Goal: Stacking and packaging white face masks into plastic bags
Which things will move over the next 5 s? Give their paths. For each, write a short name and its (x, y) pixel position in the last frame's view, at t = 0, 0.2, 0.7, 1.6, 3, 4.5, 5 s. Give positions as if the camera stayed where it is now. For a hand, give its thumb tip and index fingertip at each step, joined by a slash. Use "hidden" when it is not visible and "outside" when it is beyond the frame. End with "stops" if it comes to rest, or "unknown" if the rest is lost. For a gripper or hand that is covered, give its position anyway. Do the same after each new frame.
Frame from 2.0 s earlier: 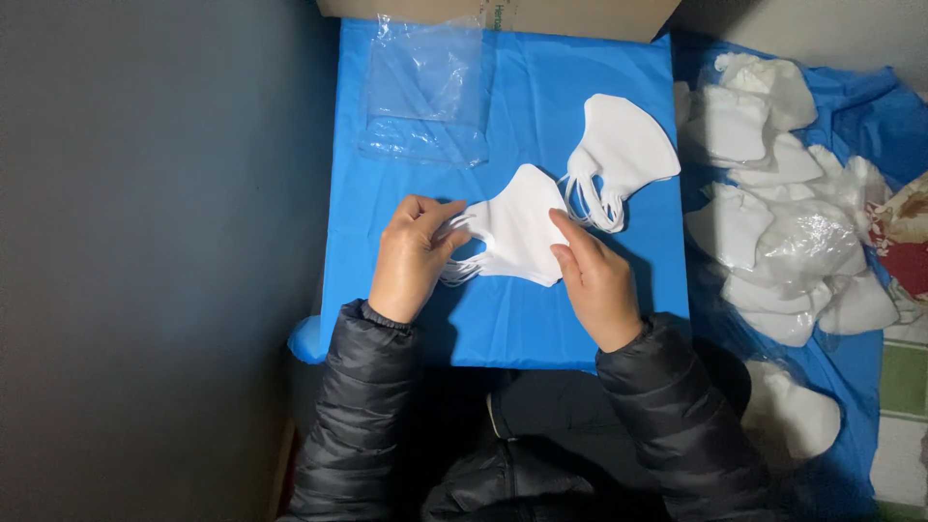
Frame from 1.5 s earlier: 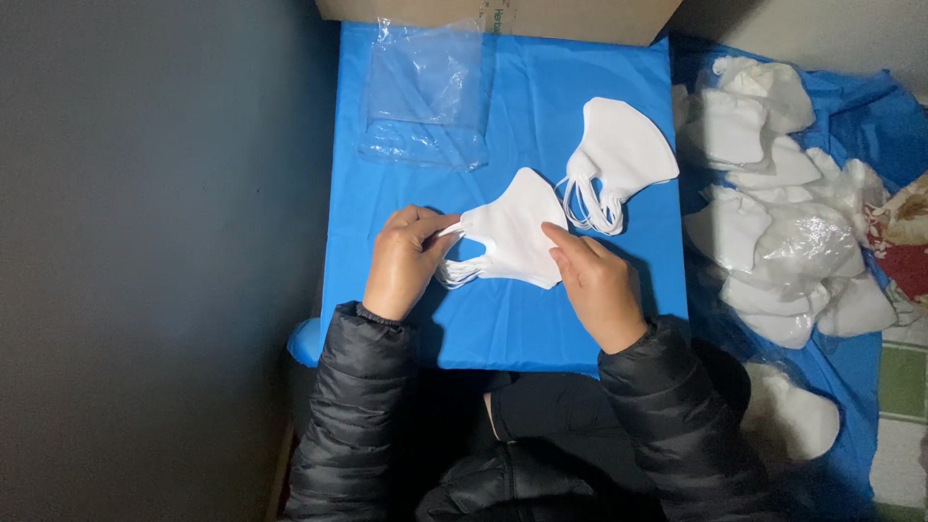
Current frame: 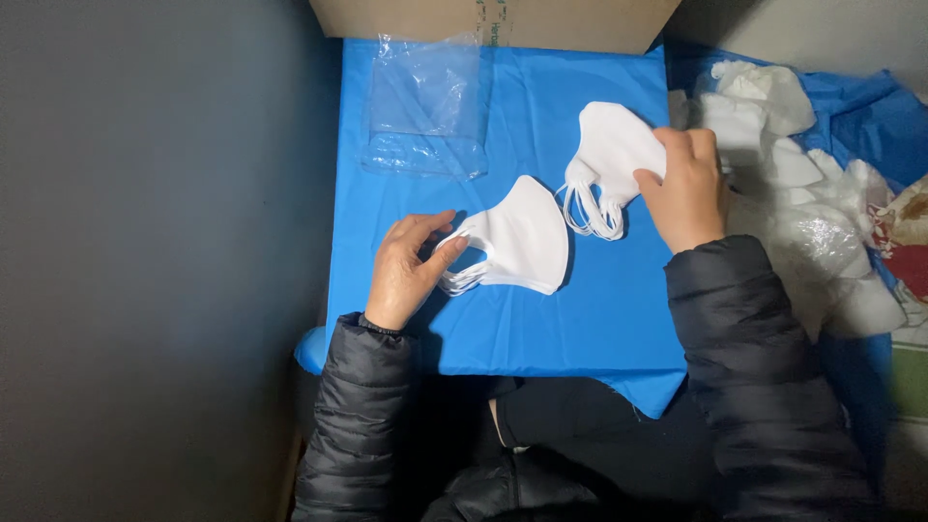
white face mask: (619, 151) (628, 141) (548, 203) (518, 235) (524, 234) hidden hidden
white face mask: hidden hidden (626, 151) (626, 151) (621, 146) (522, 233) (522, 233)
left hand: (468, 243)/(454, 216) (469, 243)/(454, 213) (495, 243)/(483, 184) (458, 246)/(459, 228) (462, 229)/(450, 192) (464, 248)/(456, 213) (447, 220)/(449, 207)
right hand: (642, 174)/(661, 138) (664, 152)/(672, 145) (597, 245)/(612, 197) (556, 261)/(546, 234) (673, 171)/(673, 159) (587, 230)/(590, 206) (635, 174)/(668, 129)

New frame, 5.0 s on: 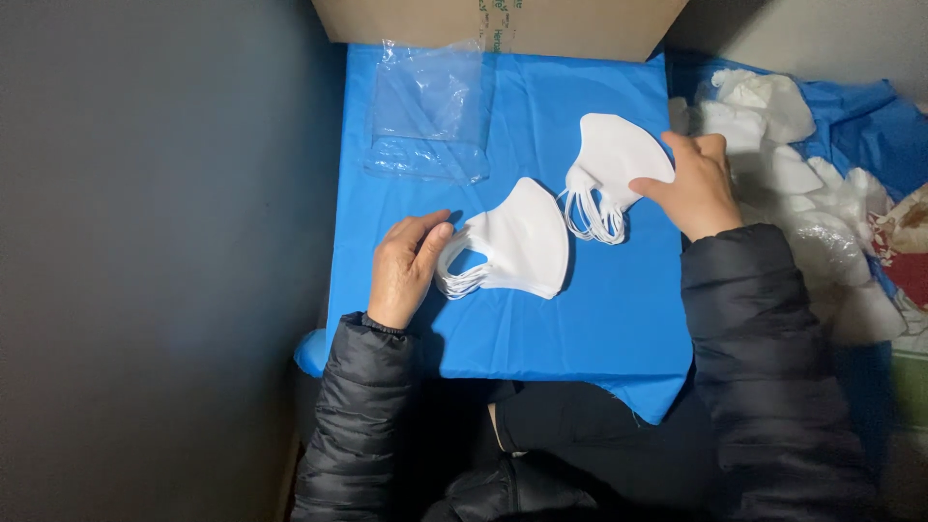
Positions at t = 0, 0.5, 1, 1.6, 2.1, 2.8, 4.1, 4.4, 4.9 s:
white face mask: (621, 160) (620, 161) (626, 154) (526, 230) (518, 240) (522, 238) hidden hidden hidden
white face mask: hidden hidden hidden (621, 161) (621, 161) (621, 161) (535, 224) (523, 232) (519, 237)
left hand: (449, 226)/(450, 213) (448, 226)/(448, 212) (457, 228)/(447, 195) (462, 236)/(465, 217) (454, 247)/(462, 231) (467, 238)/(451, 212) (456, 218)/(458, 188) (471, 240)/(465, 214) (457, 247)/(461, 230)
right hand: (635, 182)/(669, 137) (636, 183)/(663, 144) (666, 191)/(683, 166) (564, 258)/(574, 219) (555, 257)/(549, 231) (639, 180)/(672, 133) (580, 255)/(597, 205) (564, 255)/(567, 217) (557, 258)/(549, 233)

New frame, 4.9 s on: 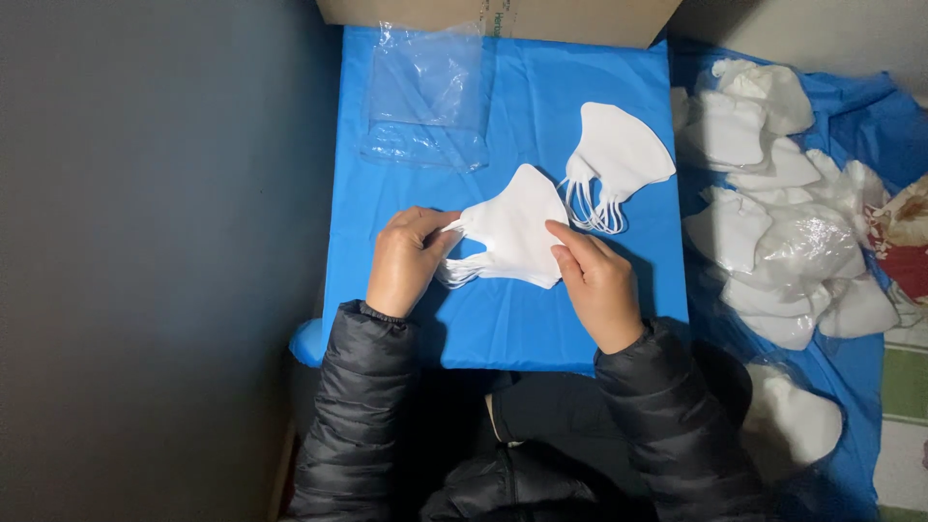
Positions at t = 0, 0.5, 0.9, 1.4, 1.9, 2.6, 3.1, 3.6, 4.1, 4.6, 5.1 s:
white face mask: (622, 149) (622, 149) (619, 147) (640, 132) (534, 213) (517, 225) (521, 226) (521, 226) (521, 226) hidden hidden
white face mask: hidden hidden hidden hidden (619, 149) (619, 149) (619, 149) (616, 149) (641, 136) (535, 212) (521, 223)
left hand: (455, 237)/(459, 218) (458, 221)/(447, 199) (454, 218)/(444, 199) (465, 227)/(451, 191) (456, 209)/(452, 177) (454, 235)/(460, 217) (459, 228)/(446, 196) (457, 226)/(446, 200) (460, 220)/(452, 188) (459, 206)/(459, 181) (457, 238)/(461, 214)
right hand: (556, 248)/(548, 222) (645, 172)/(673, 131) (640, 167)/(665, 136) (685, 170)/(692, 153) (575, 247)/(592, 202) (557, 250)/(547, 222) (642, 175)/(660, 144) (633, 172)/(660, 139) (678, 186)/(685, 147) (578, 247)/(598, 196) (562, 247)/(561, 210)

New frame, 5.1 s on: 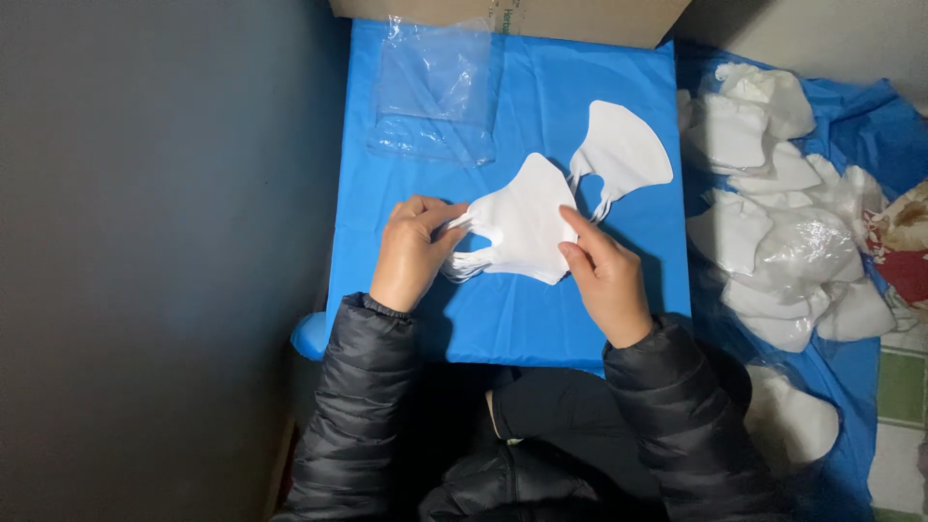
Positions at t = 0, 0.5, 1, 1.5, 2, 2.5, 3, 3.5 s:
white face mask: (625, 148) (625, 148) (622, 147) (648, 129) (556, 202) (527, 216) stops
left hand: (462, 233)/(466, 209) (475, 232)/(458, 194) (468, 220)/(454, 194) (466, 213)/(453, 180) (484, 199)/(476, 160) (465, 231)/(464, 199) (467, 231)/(461, 198) (458, 215)/(452, 190)
right hand: (566, 243)/(566, 207) (628, 189)/(635, 165) (641, 167)/(664, 138) (689, 162)/(697, 148) (593, 240)/(619, 187) (564, 243)/(563, 207) (567, 234)/(563, 210) (643, 163)/(672, 112)

